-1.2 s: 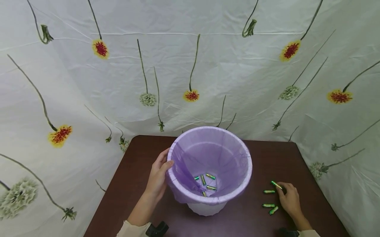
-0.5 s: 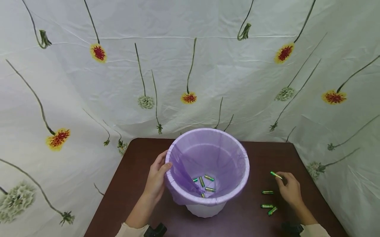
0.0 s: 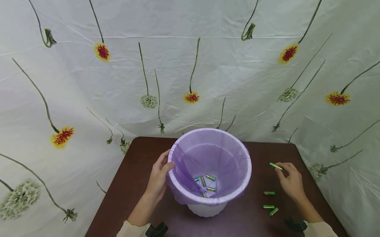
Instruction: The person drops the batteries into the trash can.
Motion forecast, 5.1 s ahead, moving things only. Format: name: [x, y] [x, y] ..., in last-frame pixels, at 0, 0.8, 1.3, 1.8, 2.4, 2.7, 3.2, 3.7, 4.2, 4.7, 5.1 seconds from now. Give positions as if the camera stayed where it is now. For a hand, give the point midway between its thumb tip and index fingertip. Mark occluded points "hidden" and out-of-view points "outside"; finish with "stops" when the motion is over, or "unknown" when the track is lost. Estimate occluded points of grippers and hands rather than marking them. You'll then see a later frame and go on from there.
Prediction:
green and gold battery: [276, 167] [262, 139] [242, 131] [225, 132] [207, 186] stops
right hand: [268, 166] [255, 140] [236, 132] [223, 126] [241, 121] [250, 131] [262, 147] [265, 161] [264, 175] [264, 185] [260, 189]

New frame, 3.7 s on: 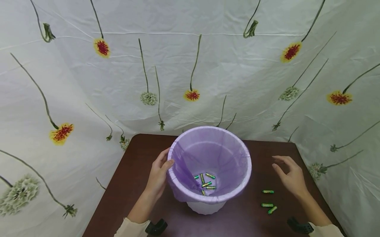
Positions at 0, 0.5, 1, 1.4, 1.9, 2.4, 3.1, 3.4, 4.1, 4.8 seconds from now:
green and gold battery: [268, 192] [268, 192] [268, 192] [267, 190] [268, 188] [271, 182] [273, 171] [273, 165] [267, 149] [245, 136]
right hand: [264, 160] [264, 174] [263, 183] [260, 188] [259, 187] [262, 182] [264, 170] [264, 164] [258, 149] [236, 136]

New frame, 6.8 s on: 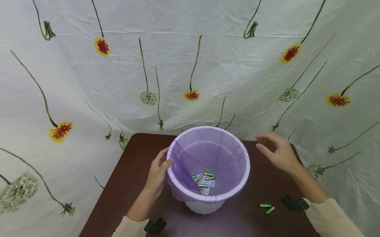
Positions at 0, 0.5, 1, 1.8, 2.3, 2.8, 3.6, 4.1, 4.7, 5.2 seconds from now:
green and gold battery: [270, 210] [270, 210] [270, 210] [270, 210] [269, 212] [270, 211] [273, 192] [274, 184] [275, 173] [273, 155]
right hand: [248, 142] [258, 157] [264, 179] [262, 210] [261, 211] [261, 210] [264, 190] [264, 181] [266, 171] [262, 153]

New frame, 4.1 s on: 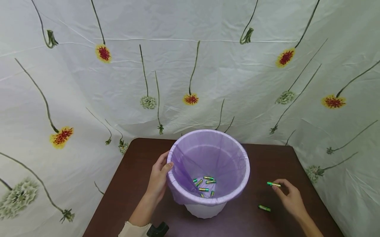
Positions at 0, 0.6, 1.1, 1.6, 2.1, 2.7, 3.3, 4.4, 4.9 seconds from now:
green and gold battery: [274, 184] [274, 173] [271, 155] [253, 141] [229, 130] hidden hidden hidden hidden
right hand: [265, 183] [266, 172] [262, 155] [243, 141] [223, 127] [226, 129] [242, 140] [259, 164] [261, 179]

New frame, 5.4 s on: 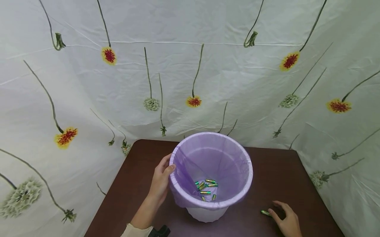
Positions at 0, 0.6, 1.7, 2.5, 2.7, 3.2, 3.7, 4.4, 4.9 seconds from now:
green and gold battery: [267, 213] [272, 210] [275, 193] [274, 166] [271, 160] [252, 145] [231, 139] hidden hidden
right hand: [262, 202] [260, 209] [264, 192] [263, 166] [259, 159] [239, 145] [220, 141] [222, 137] [232, 141]

